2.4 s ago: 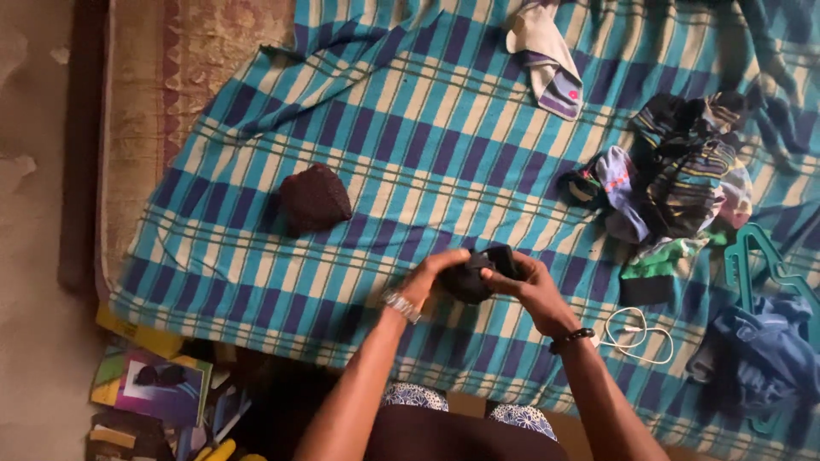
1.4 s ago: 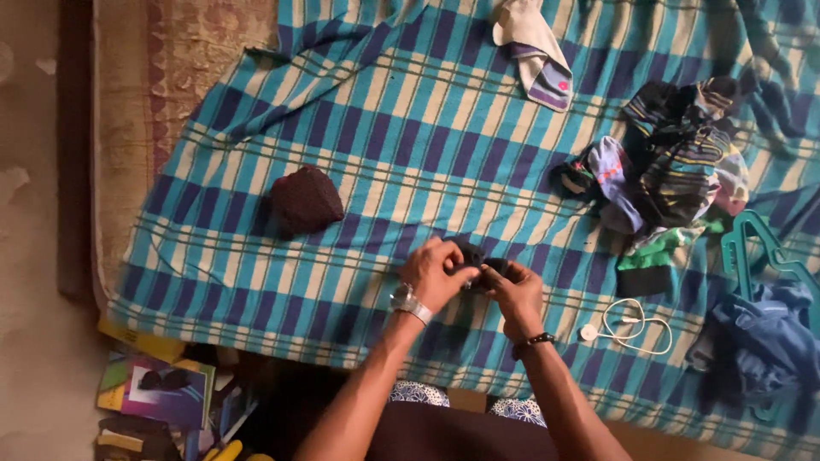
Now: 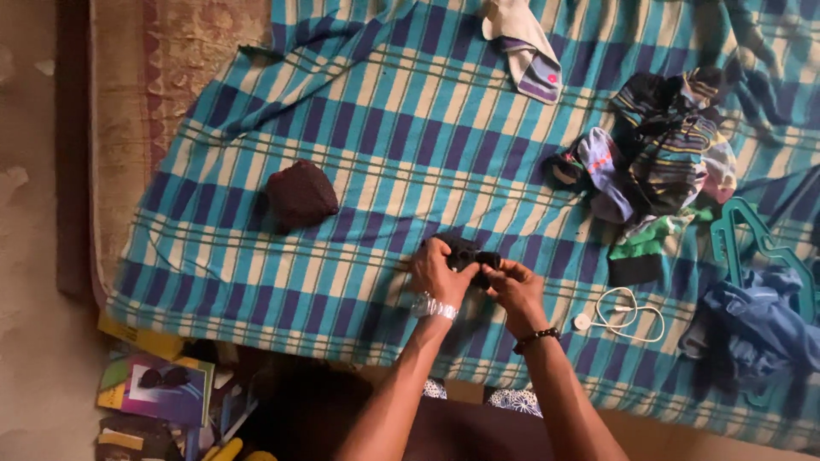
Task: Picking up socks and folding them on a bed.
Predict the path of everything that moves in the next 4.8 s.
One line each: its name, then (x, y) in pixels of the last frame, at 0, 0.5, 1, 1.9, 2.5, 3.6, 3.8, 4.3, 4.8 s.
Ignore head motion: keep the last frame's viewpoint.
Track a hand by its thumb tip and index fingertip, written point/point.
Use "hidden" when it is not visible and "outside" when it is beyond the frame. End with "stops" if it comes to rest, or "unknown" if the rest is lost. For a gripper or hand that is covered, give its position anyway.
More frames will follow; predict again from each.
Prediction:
black sock bundle: (464, 260) (457, 257) (450, 256) (441, 255) (377, 271) (313, 253) stops
dark striped sock: (669, 166) (669, 166) (669, 166) (669, 166) (669, 166) (669, 166) (722, 136) (565, 286) (511, 261)
left hand: (475, 266)/(447, 252) (459, 264)/(455, 255) (445, 253)/(447, 250) (445, 279)/(428, 280) (391, 283)/(387, 260) (416, 275)/(410, 287) (512, 302)/(500, 304) (549, 259)/(538, 247) (450, 215)/(423, 186)
right hand: (490, 268)/(494, 266) (480, 272)/(482, 265) (463, 265)/(457, 256) (451, 271)/(473, 242) (391, 276)/(397, 243) (655, 222)/(700, 203) (686, 202)/(704, 174) (678, 386)/(658, 372) (613, 306)/(603, 295)

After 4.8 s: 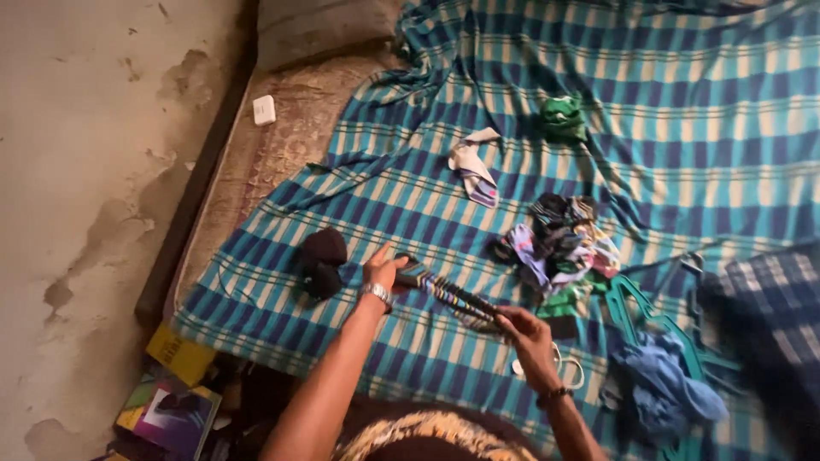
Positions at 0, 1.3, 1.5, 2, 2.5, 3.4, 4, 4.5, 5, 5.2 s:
dark striped sock: (446, 295) (427, 286) (427, 286) (427, 286) (427, 286) (423, 285) (433, 271) stops
dark striped sock: (561, 210) (445, 330) (447, 349) (435, 322) (434, 332) (433, 344) (433, 345) (450, 339) (437, 312) (438, 301)
left hand: (406, 257)/(393, 241) (441, 305)/(446, 298) (440, 318)/(438, 331) (402, 316)/(396, 306) (394, 316)/(396, 304) (392, 267)/(378, 248) (403, 340)/(396, 313) (422, 362)/(411, 365) (444, 350)/(440, 365) (447, 337)/(449, 347)
right hand: (500, 318)/(496, 313) (467, 327)/(475, 331) (486, 332)/(478, 329) (476, 320)/(473, 309) (453, 353)/(458, 334) (466, 290)/(469, 285) (464, 338)/(474, 343) (476, 308)/(478, 311) (427, 276)/(414, 269) (426, 266)/(415, 252)

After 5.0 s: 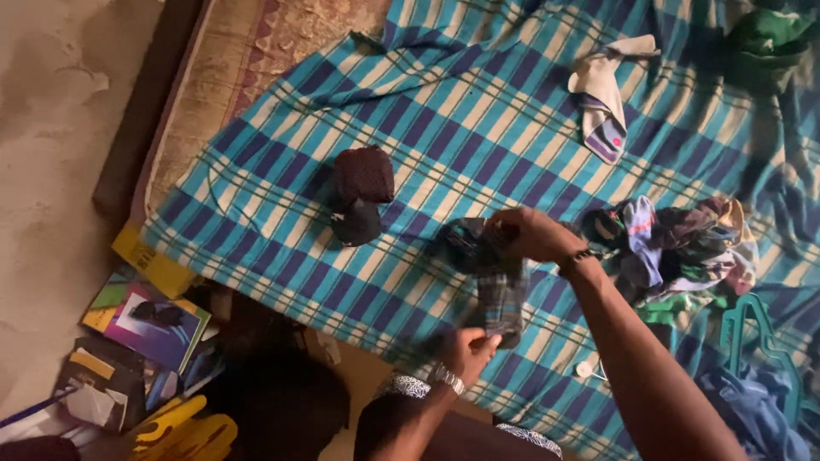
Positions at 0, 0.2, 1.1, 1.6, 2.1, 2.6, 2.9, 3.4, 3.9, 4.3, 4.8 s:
dark striped sock: (464, 241) (464, 241) (544, 231) (549, 231) (537, 232) (539, 232) (538, 231) (547, 233) (533, 241) (517, 230) (516, 235)
dark striped sock: (501, 292) (504, 278) (514, 213) (517, 233) (504, 215) (517, 221) (516, 223) (520, 230) (522, 234) (515, 226) (513, 232)
left hand: (498, 336)/(487, 351) (505, 324)/(502, 332) (530, 252)/(530, 246) (490, 232)/(486, 212) (478, 234)/(465, 233) (502, 229)/(509, 209) (503, 226)/(506, 206) (522, 252)/(527, 227) (519, 245)/(523, 228) (497, 226)/(504, 208) (499, 229)/(484, 210)
right hand: (504, 249)/(486, 235) (504, 233)/(490, 211) (553, 229)/(573, 227) (565, 227)/(575, 221) (497, 238)/(500, 224) (507, 240)/(510, 225) (524, 248)/(533, 249) (554, 251)/(586, 249) (544, 241)/(546, 237) (523, 239)/(520, 229) (541, 239)/(542, 223)

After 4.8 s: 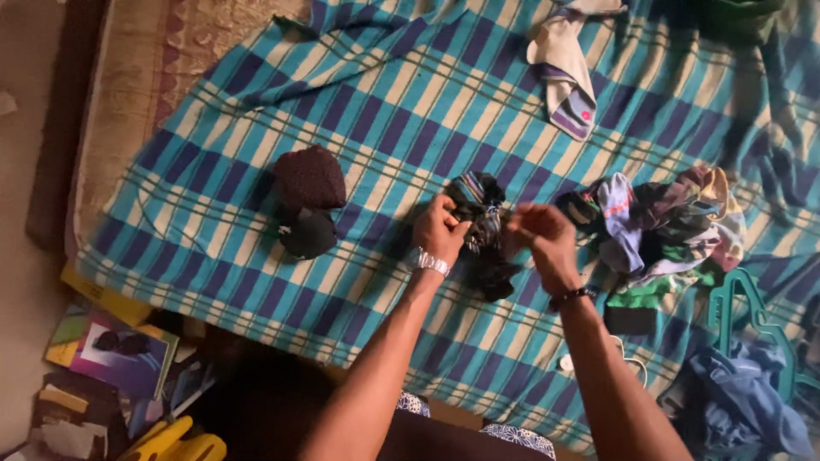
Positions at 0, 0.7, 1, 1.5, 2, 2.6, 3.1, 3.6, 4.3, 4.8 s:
dark striped sock: (486, 230) (484, 247) (490, 254) (494, 243) (482, 238) (493, 257) (492, 274) (483, 277) (479, 273) (486, 274)
dark striped sock: (483, 228) (484, 251) (490, 257) (494, 244) (481, 239) (492, 257) (492, 274) (483, 278) (478, 274) (486, 274)
left hand: (469, 223)/(451, 205) (456, 228)/(460, 205) (465, 256)/(474, 247) (487, 257)/(480, 252) (491, 262)/(481, 246) (491, 253)/(484, 250) (483, 289)/(480, 273) (475, 283)/(472, 258) (475, 277)/(469, 261) (483, 271)/(476, 275)
right hand: (514, 232)/(513, 214) (500, 237)/(494, 230) (522, 268)/(491, 249) (510, 285)/(495, 271) (502, 235)/(489, 219) (496, 254)/(502, 246) (499, 291)/(505, 271) (491, 297)/(493, 283) (496, 287)/(493, 280) (484, 273)/(501, 265)

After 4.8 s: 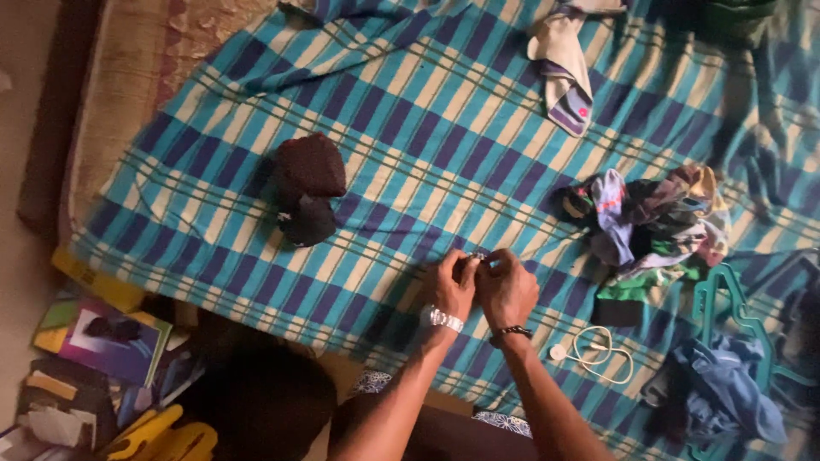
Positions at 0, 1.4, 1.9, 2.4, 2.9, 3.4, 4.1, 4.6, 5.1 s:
dark striped sock: (480, 262) (460, 281) (471, 282) (470, 291) (478, 299) (456, 274) (438, 269) (442, 274) (413, 256)
dark striped sock: (480, 262) (460, 281) (471, 282) (470, 291) (478, 299) (456, 274) (438, 269) (442, 274) (413, 256)
left hand: (477, 260)/(470, 263) (458, 283)/(468, 266) (467, 291)/(472, 266) (464, 292)/(467, 269) (472, 293)/(476, 278) (456, 279)/(466, 262) (444, 269)/(426, 237) (441, 278)/(444, 246) (414, 263)/(418, 246)
right hand: (479, 261)/(495, 254) (467, 292)/(475, 287) (479, 288)/(490, 281) (485, 303)/(493, 302) (489, 301)/(492, 291) (465, 279)/(472, 279) (452, 276)/(465, 273) (446, 294)/(442, 281) (437, 281)/(432, 229)

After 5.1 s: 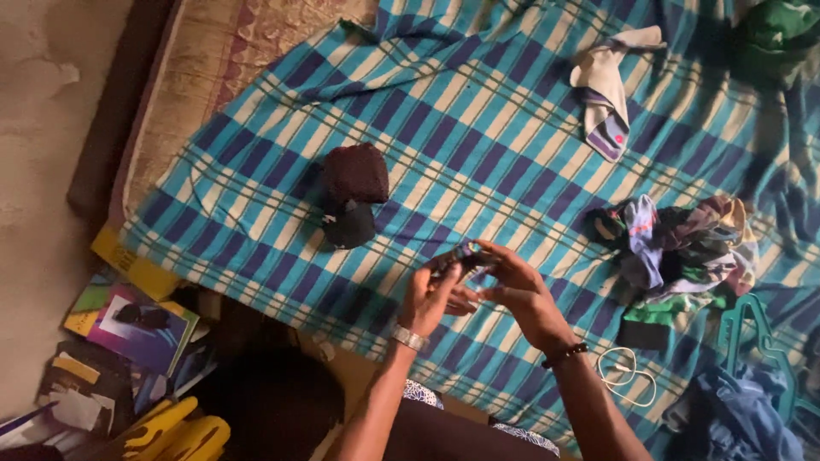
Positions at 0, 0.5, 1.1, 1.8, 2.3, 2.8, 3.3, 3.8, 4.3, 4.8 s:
dark striped sock: (463, 262) (466, 259) (435, 261) (302, 210) (308, 222) stops
dark striped sock: (463, 262) (466, 259) (435, 261) (302, 210) (308, 222) stops
lavender sock: (643, 243) (643, 243) (643, 243) (643, 243) (590, 285) (480, 282) (457, 291) (508, 313) (495, 294) (565, 324)
dark multicolored patterned sock: (694, 224) (694, 224) (694, 224) (694, 224) (694, 224) (640, 261) (627, 316) outside (810, 397) (810, 397)
green sock with black cuff: (656, 312) (656, 312) (656, 312) (656, 312) (656, 312) (656, 312) (656, 312) (656, 312) (613, 303) (505, 314)
dark brown sock: hidden hidden hidden hidden (689, 272) (689, 272) (689, 272) (689, 272) (593, 287) (559, 280)
left hand: (458, 270)/(459, 254) (464, 283)/(448, 251) (425, 264)/(420, 249) (298, 224)/(280, 242) (541, 267)/(534, 265) (452, 269)/(446, 255) (448, 280)/(442, 269) (499, 294)/(490, 283) (482, 274)/(471, 263) (543, 318)/(537, 299)
right hand: (486, 288)/(479, 238) (479, 266)/(470, 252) (451, 267)/(440, 257) (607, 277)/(609, 273) (579, 310)/(570, 296) (591, 272)/(591, 259) (615, 321)/(625, 304) (782, 354)/(811, 345) (584, 339)/(594, 313) (625, 375)/(650, 350)

